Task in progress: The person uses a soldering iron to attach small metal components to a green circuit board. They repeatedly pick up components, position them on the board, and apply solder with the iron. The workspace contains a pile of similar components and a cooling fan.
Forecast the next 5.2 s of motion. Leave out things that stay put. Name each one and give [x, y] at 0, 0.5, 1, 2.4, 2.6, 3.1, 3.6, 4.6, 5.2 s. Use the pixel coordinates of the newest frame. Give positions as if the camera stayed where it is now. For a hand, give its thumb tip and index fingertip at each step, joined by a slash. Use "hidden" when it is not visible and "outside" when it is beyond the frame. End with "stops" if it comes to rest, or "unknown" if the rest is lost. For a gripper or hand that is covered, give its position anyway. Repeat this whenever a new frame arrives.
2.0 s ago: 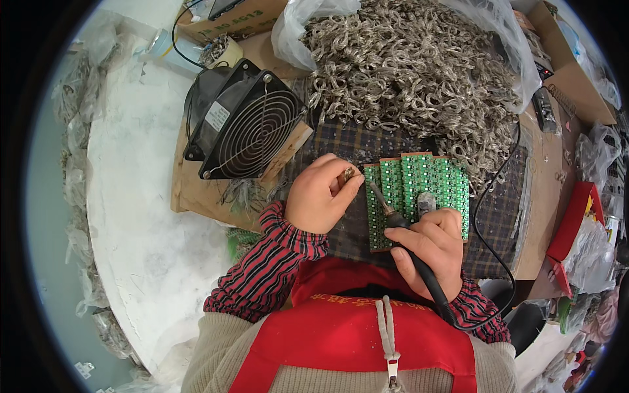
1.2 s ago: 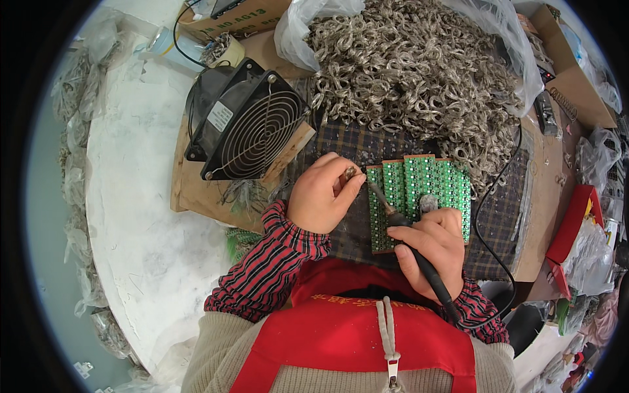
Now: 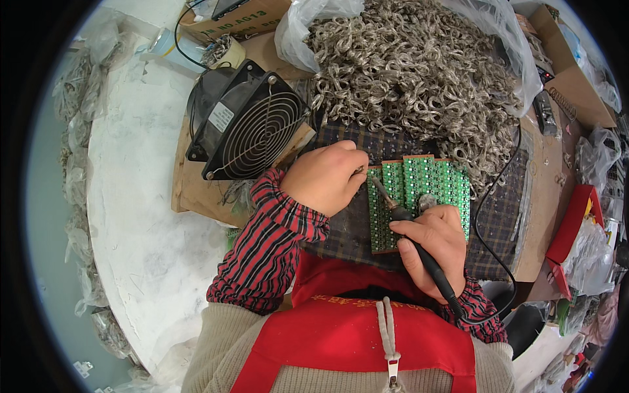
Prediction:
black-handled soldering iron: [418, 246] [456, 236] [489, 170] [506, 182] [502, 187] [496, 225] [464, 231] [416, 262] [414, 258]
small silver wire coil: hidden hidden [427, 129] [420, 163] [409, 173] [385, 208] [384, 215] [340, 195] [341, 192]
left hand: [361, 177]/[354, 174] [376, 131]/[374, 125] [420, 139]/[411, 125] [426, 173]/[431, 162] [431, 178]/[431, 169] [412, 215]/[403, 212] [410, 224]/[403, 225] [361, 190]/[357, 189] [361, 188]/[356, 187]
right hand: [398, 243]/[396, 226] [433, 241]/[442, 215] [456, 162]/[473, 134] [461, 164]/[486, 155] [449, 178]/[478, 166] [452, 213]/[473, 208] [425, 232]/[445, 223] [399, 259]/[394, 245] [400, 253]/[393, 241]

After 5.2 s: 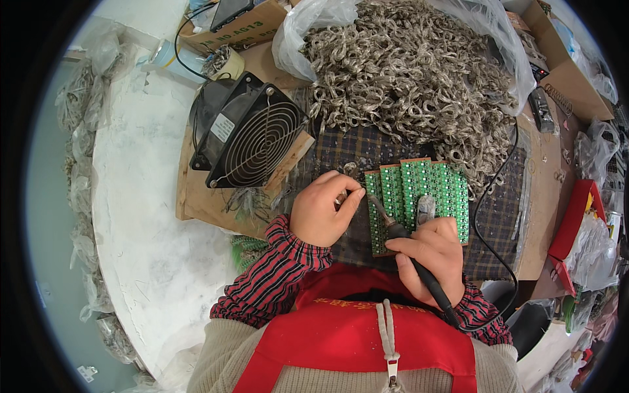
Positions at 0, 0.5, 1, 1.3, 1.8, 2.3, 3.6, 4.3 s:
black-handled soldering iron: [414, 259] [412, 257] [420, 254] [457, 246] [501, 210] [501, 179] [491, 212] [476, 210]
small silver wire coil: hidden hidden hidden hidden [394, 128] [434, 163] [398, 192] [393, 201]
left hand: [360, 193]/[355, 192] [359, 194]/[354, 192] [357, 196]/[354, 192] [373, 158]/[364, 156] [395, 133]/[393, 131] [441, 173]/[434, 160] [426, 200]/[419, 201] [424, 208]/[418, 202]
right hand: [400, 255]/[392, 243] [397, 252]/[390, 239] [404, 254]/[398, 241] [438, 251]/[440, 229] [473, 198]/[481, 172] [446, 169]/[481, 148] [439, 201]/[466, 189] [441, 201]/[460, 181]

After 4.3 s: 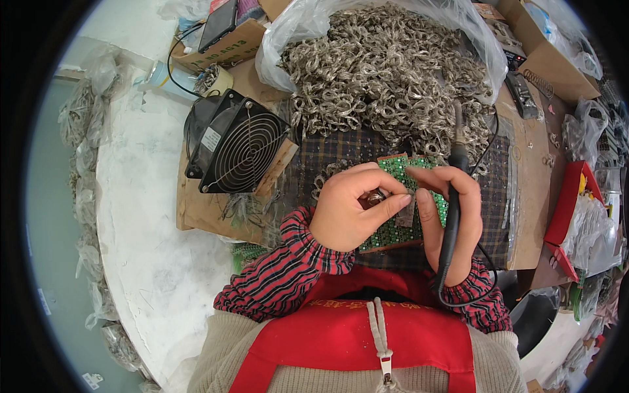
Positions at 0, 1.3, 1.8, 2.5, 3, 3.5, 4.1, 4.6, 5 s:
black-handled soldering iron: [454, 198] [438, 211] [456, 213] [459, 217] [408, 256] [401, 259] [400, 256] [399, 256] [405, 253]
small silver wire coil: [374, 197] [373, 205] [372, 207] [380, 205] [319, 208] [322, 205] stops
left hand: [404, 202]/[398, 197] [394, 212]/[386, 210] [402, 209]/[396, 210] [395, 207]/[386, 207] [343, 203]/[338, 201] stops
right hand: [419, 193]/[435, 171] [409, 230]/[418, 203] [416, 216]/[436, 202] [420, 215]/[437, 201] [388, 258]/[385, 241] [385, 258]/[378, 245] [385, 254]/[377, 241] [385, 253]/[377, 241] [391, 254]/[383, 241]

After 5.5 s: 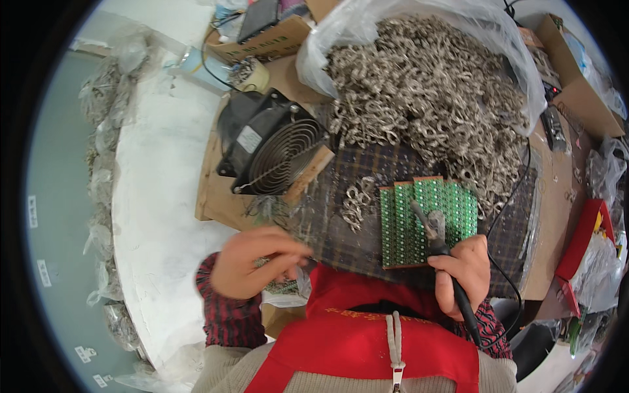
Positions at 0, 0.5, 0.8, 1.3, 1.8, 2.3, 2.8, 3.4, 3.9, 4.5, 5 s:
black-handled soldering iron: [447, 270] [484, 268] [505, 260] [512, 228] [520, 167] [521, 201] [494, 223] [493, 236] [468, 239] [476, 249] [474, 247]
small silver wire coil: hidden hidden hidden [436, 122] [475, 150] [470, 181] [439, 209] [420, 228] [414, 225] stops
left hand: [289, 251]/[302, 243] [157, 96]/[161, 92] [439, 148]/[435, 134] [436, 124]/[433, 127] [461, 159]/[461, 158] [453, 196]/[449, 186] [438, 220]/[438, 210] [431, 234]/[429, 231] [432, 232]/[427, 229] [421, 237]/[414, 235] [427, 236]/[420, 234]
right hand: [433, 273]/[434, 258] [469, 271]/[471, 253] [487, 258]/[498, 236] [493, 222]/[500, 196] [481, 152]/[503, 133] [466, 192]/[498, 172] [454, 216]/[476, 203] [456, 230]/[479, 222] [444, 231]/[455, 218] [441, 241]/[458, 230] [441, 240]/[461, 230]

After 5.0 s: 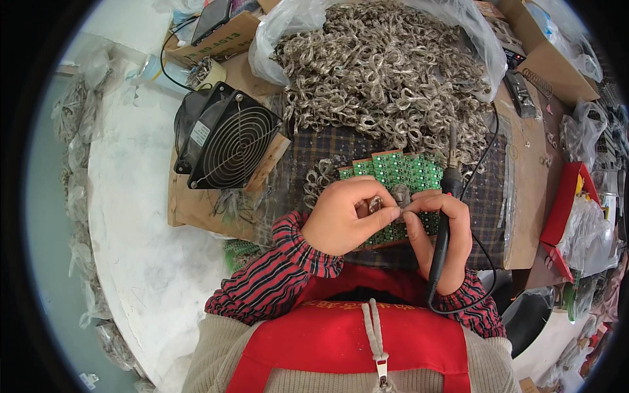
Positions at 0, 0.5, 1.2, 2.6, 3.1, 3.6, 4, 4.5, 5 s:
black-handled soldering iron: [445, 218] [422, 248] [397, 263] [410, 253] [470, 229] [479, 209] [480, 156] [478, 177] [484, 198]
small silver wire coil: [374, 204] [327, 213] [328, 209] [326, 209] hidden hidden hidden hidden hidden
small silver wire coil: hidden hidden hidden hidden hidden hidden [423, 134] [410, 166] [375, 183]
left hand: [393, 213]/[386, 212] [347, 216]/[341, 215] [341, 205]/[338, 202] [343, 207]/[336, 193] [394, 126]/[379, 123] [386, 114]/[373, 115] [414, 124]/[415, 126] [414, 171]/[407, 160] [398, 196]/[392, 195]
right hand: [409, 215]/[428, 201] [397, 275]/[402, 230] [383, 263]/[373, 248] [397, 259]/[393, 241] [447, 233]/[457, 206] [460, 207]/[459, 181] [434, 150]/[459, 125] [425, 177]/[446, 160] [438, 194]/[458, 176]

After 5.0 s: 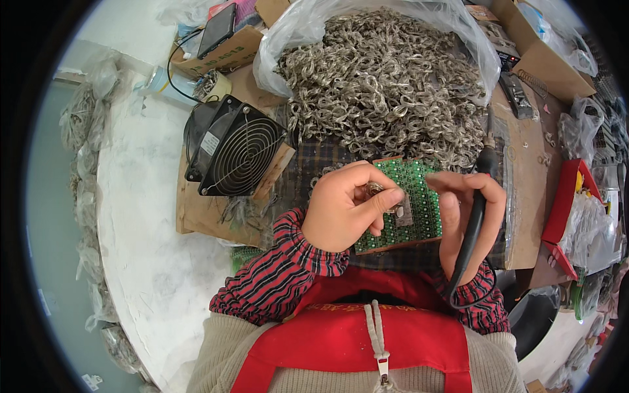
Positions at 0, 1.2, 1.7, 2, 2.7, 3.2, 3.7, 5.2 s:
black-handled soldering iron: [480, 198] [442, 211] [458, 214] [454, 217] [412, 256] [399, 268] [398, 265] [433, 243]
small silver wire coil: [375, 189] [379, 208] [377, 204] [378, 209] [322, 226] [329, 225] hidden hidden
left hand: [398, 200]/[393, 200] [400, 216]/[397, 211] [401, 208]/[398, 209] [399, 212]/[395, 216] [339, 224]/[338, 221] [344, 218]/[339, 217] [345, 219]/[340, 218] [354, 153]/[357, 141]
right hand: [435, 197]/[454, 179] [414, 209]/[423, 190] [417, 208]/[437, 197] [412, 214]/[431, 204] [390, 285]/[391, 240] [386, 269]/[379, 254] [386, 267]/[376, 252] [416, 253]/[418, 227]

